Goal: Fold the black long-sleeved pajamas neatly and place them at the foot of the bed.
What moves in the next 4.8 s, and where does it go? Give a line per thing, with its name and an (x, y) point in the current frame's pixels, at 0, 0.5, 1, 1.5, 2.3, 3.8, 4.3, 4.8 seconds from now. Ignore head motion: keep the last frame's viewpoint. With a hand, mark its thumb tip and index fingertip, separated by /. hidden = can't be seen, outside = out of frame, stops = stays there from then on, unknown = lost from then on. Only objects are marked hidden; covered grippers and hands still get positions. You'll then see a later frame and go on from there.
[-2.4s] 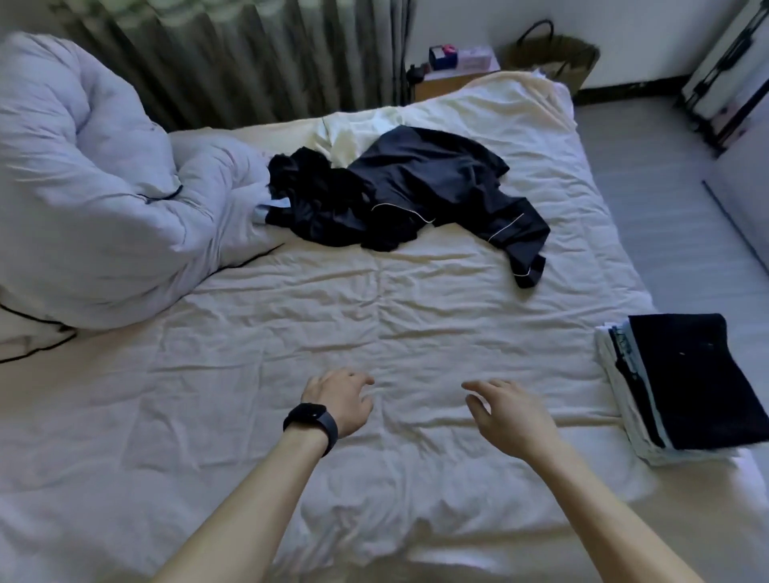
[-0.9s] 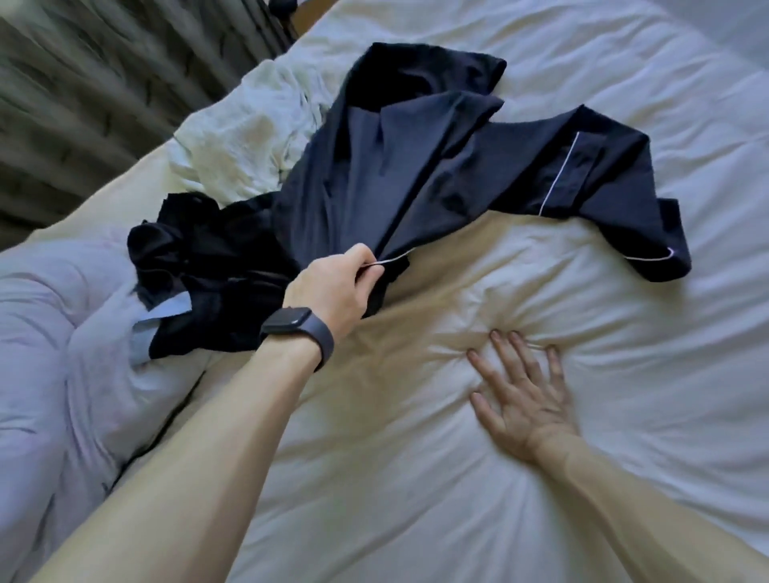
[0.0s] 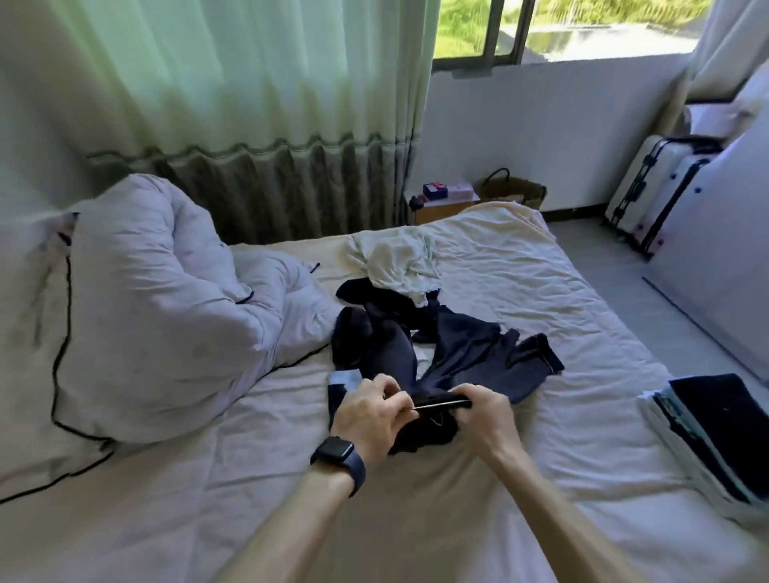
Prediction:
black long-sleeved pajama shirt with white piping: (463, 367) (457, 547) (341, 568) (179, 489) (117, 527) outside (111, 546) outside
left hand: (419, 413)/(406, 414) outside/(439, 504) (208, 551)/(208, 553) outside outside outside outside outside
right hand: (456, 415)/(443, 400) (481, 541)/(461, 536) (358, 567)/(387, 528) outside outside outside/(128, 578) (44, 399)/(69, 440) (27, 550)/outside

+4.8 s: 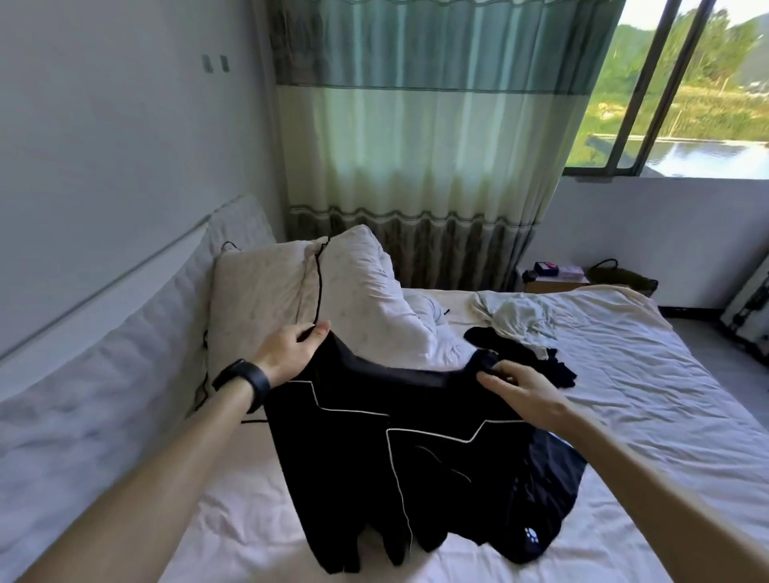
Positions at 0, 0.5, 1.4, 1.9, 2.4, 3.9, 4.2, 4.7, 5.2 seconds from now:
black long-sleeved pajama shirt with white piping: (396, 457) (308, 453) (382, 481) (395, 469) (384, 493) (365, 551) (351, 512) (356, 520) (364, 527)
left hand: (330, 323)/(328, 342) (368, 296)/(355, 308) (299, 413)/(272, 433) (303, 367)/(297, 372) (280, 412)/(273, 415) (273, 393)/(253, 398) (300, 382)/(287, 386) (336, 523)/(331, 497) outside
right hand: (478, 372)/(495, 394) (371, 429)/(385, 408) (463, 364)/(480, 398) (486, 380)/(513, 411) (514, 413)/(511, 423) (468, 371)/(473, 367) (425, 378)/(431, 380) (406, 513)/(423, 497) outside

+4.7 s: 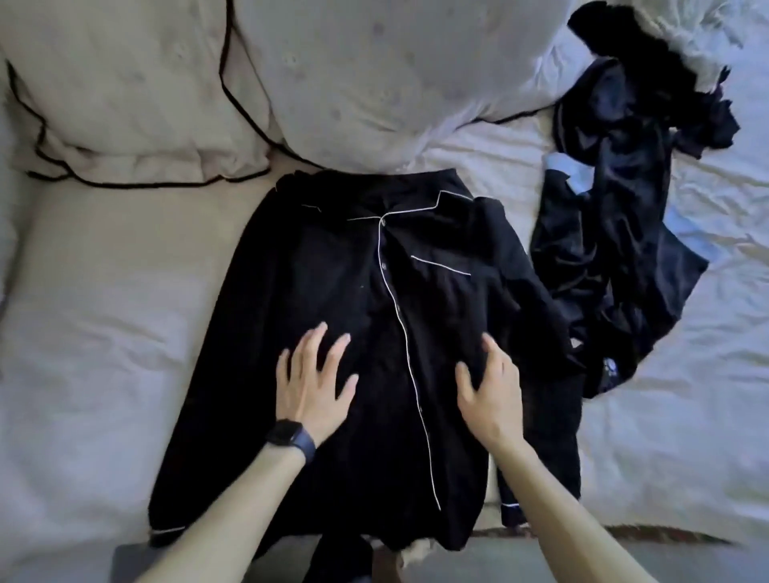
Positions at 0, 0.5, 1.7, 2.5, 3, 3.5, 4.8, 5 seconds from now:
black long-sleeved pajama shirt with white piping: (379, 361) (388, 361) (387, 405) (396, 408) (394, 416) (395, 401) (387, 370) (390, 369)
left hand: (350, 374)/(337, 336) (310, 486)/(287, 490) outside/(241, 564) outside outside (292, 548)/(274, 508) (270, 235)/(249, 236) (280, 236)/(251, 213)
right hand: (462, 366)/(487, 340) (457, 492)/(463, 502) (530, 562)/(524, 556) (528, 574)/(521, 566) (528, 572)/(522, 572) (466, 529)/(493, 499) (502, 238)/(506, 242) (484, 254)/(503, 238)

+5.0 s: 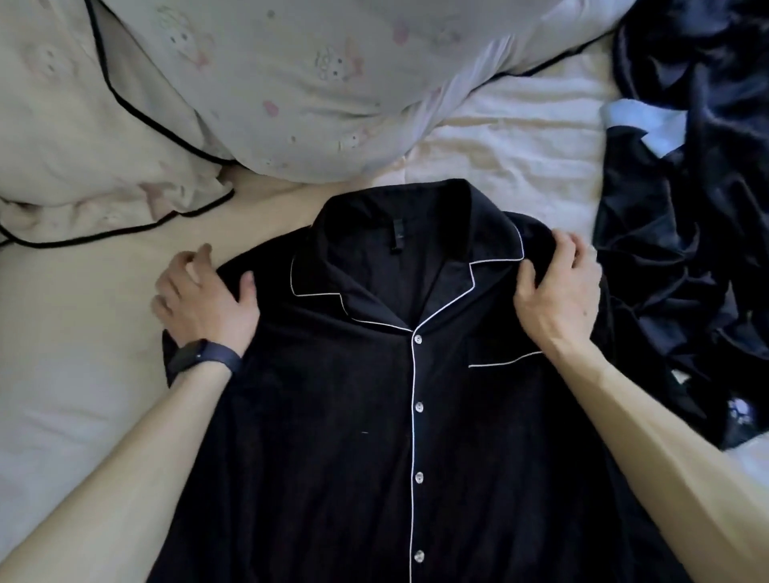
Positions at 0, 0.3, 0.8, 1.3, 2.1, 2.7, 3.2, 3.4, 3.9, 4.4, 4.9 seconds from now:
black long-sleeved pajama shirt with white piping: (402, 451) (400, 458) (416, 465) (695, 509) (578, 462) (564, 461) (457, 448) (457, 448) (457, 448) (632, 457) outside
left hand: (249, 279)/(209, 255) (413, 397)/(407, 346) (565, 408)/(570, 357) (579, 365)/(563, 328) (619, 281)/(618, 262) (603, 245)/(593, 241) (558, 336)/(540, 291) (520, 341)/(508, 294) (524, 338)/(503, 293) (680, 334)/(657, 292) (684, 294)/(644, 264)
right hand: (526, 266)/(552, 238) (462, 442)/(480, 390) (673, 522)/(681, 513) outside outside outside (649, 361)/(644, 319) (565, 342)/(563, 300) (591, 367)/(597, 323) outside outside

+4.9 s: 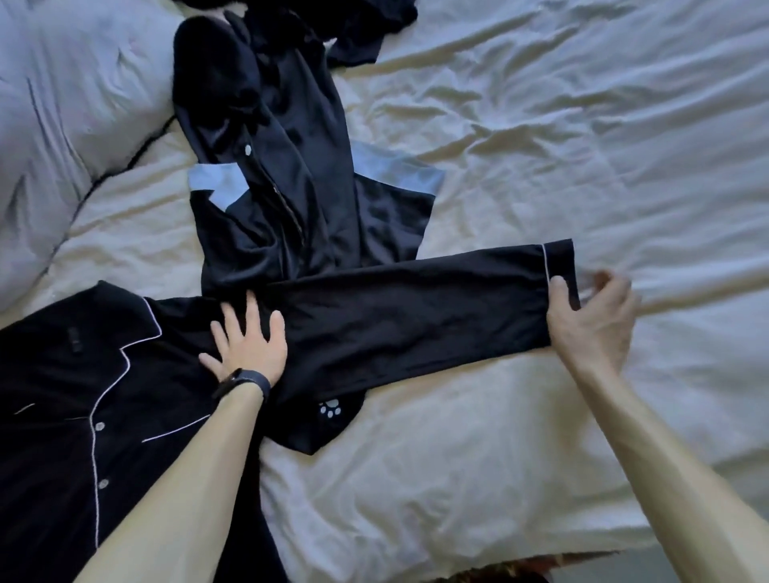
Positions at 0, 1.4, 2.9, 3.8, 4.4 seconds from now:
black long-sleeved pajama shirt with white piping: (120, 493) (66, 527) outside outside outside
left hand: (274, 315)/(249, 296) outside outside outside outside
right hand: (558, 281)/(594, 279) (15, 558)/(35, 498) outside outside outside

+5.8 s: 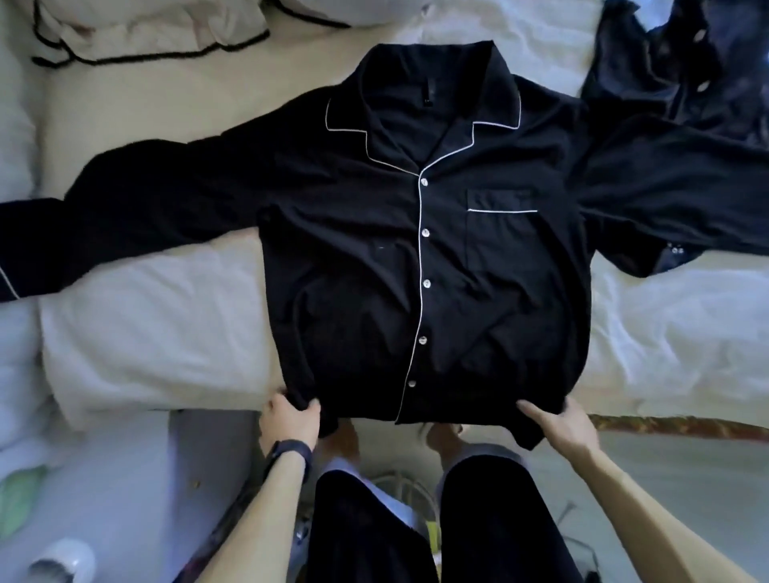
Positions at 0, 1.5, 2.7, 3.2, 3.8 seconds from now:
black long-sleeved pajama shirt with white piping: (427, 258) (429, 263) (416, 264) (416, 264) (498, 209)
left hand: (318, 398)/(293, 403) (293, 446)/(273, 444) (404, 330)/(390, 286) (670, 232)/(675, 189) (733, 229)/(731, 192)
right hand: (520, 402)/(538, 399) (560, 448)/(566, 446) (539, 330)/(561, 298) outside outside

